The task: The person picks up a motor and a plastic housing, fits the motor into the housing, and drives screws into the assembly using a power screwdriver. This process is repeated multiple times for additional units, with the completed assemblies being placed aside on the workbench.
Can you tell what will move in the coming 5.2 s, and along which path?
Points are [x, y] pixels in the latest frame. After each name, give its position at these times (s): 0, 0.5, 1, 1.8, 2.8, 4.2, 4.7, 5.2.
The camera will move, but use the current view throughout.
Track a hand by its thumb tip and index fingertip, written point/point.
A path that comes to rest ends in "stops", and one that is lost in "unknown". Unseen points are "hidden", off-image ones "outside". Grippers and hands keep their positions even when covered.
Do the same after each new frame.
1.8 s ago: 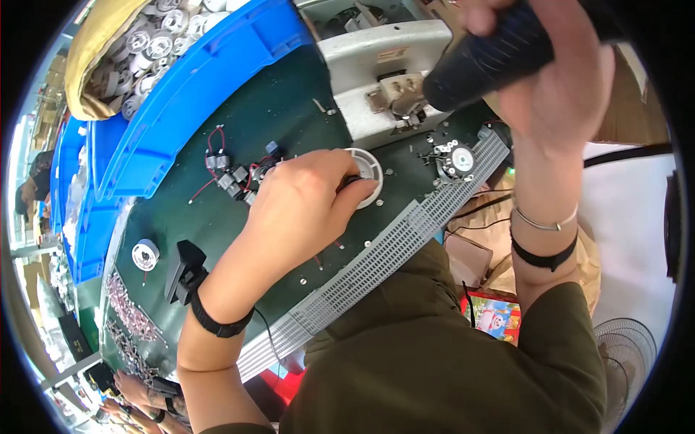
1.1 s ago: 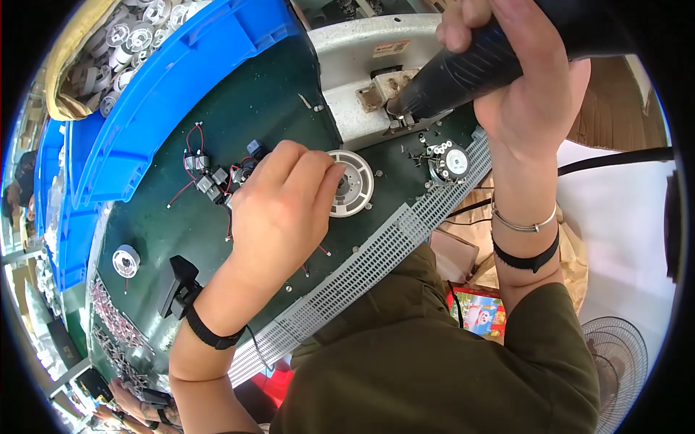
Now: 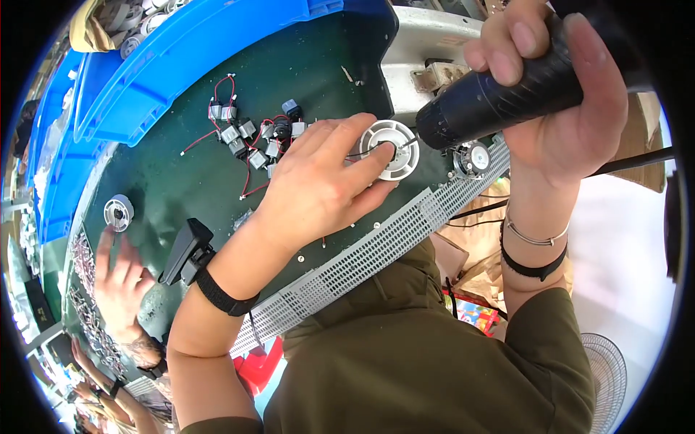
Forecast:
black power screwdriver: [516, 92] [504, 95] [549, 96] [582, 79] [575, 117] [566, 100] [556, 79] [536, 75]
white round plastic housing: [389, 151] [389, 151] [330, 154] hidden [99, 242] stops
small motor with wires: [387, 151] [390, 154] [361, 138] hidden hidden hidden hidden hidden
small motor with wires: [215, 112] [215, 112] [215, 112] [215, 112] [215, 112] [208, 115] [384, 142] [376, 151]
left hand: [378, 184]/[384, 155] [382, 185]/[386, 155] [363, 166]/[352, 103] [184, 30]/[191, 5] [382, 178]/[377, 135] [200, 100]/[199, 85] [373, 157]/[368, 126] [375, 165]/[359, 141]
right hand: [555, 0]/outside [520, 10]/outside [579, 56]/outside [580, 83]/[555, 14] [611, 121]/[572, 35] [566, 43]/[561, 11] [599, 87]/[595, 41] [550, 21]/[556, 7]

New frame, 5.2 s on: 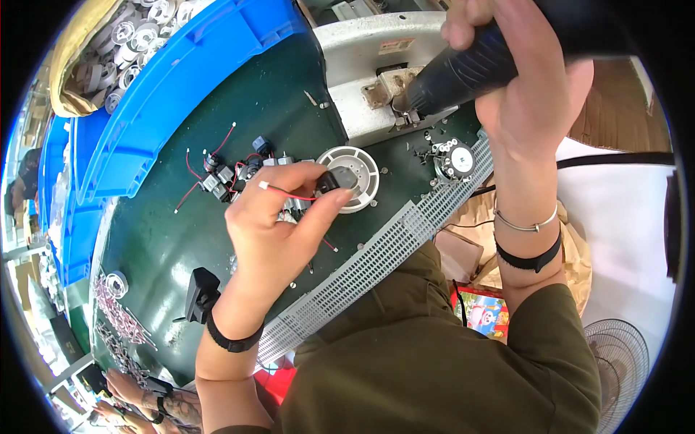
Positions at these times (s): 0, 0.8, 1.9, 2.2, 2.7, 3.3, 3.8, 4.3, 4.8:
black power screwdriver: [486, 60] [446, 85] [434, 97] [431, 98] [416, 84] [535, 89] [545, 29] [557, 79] [577, 137]
white round plastic housing: [349, 179] [349, 177] [348, 176] [349, 175] [353, 176] [143, 224] [128, 245] [117, 261] [110, 273]
white round plastic housing: hidden hidden hidden hidden hidden hidden hidden [132, 40] [343, 181]
small motor with wires: [336, 180] [351, 174] [354, 173] [357, 173] [364, 174] [156, 213] hidden hidden hidden
left hand: [340, 192]/[319, 172] [352, 201]/[346, 183] [355, 200]/[349, 182] [357, 200]/[352, 182] [363, 210]/[352, 181] [173, 220]/[140, 204] [111, 86]/[103, 74] [141, 50]/[145, 27] [351, 209]/[324, 154]

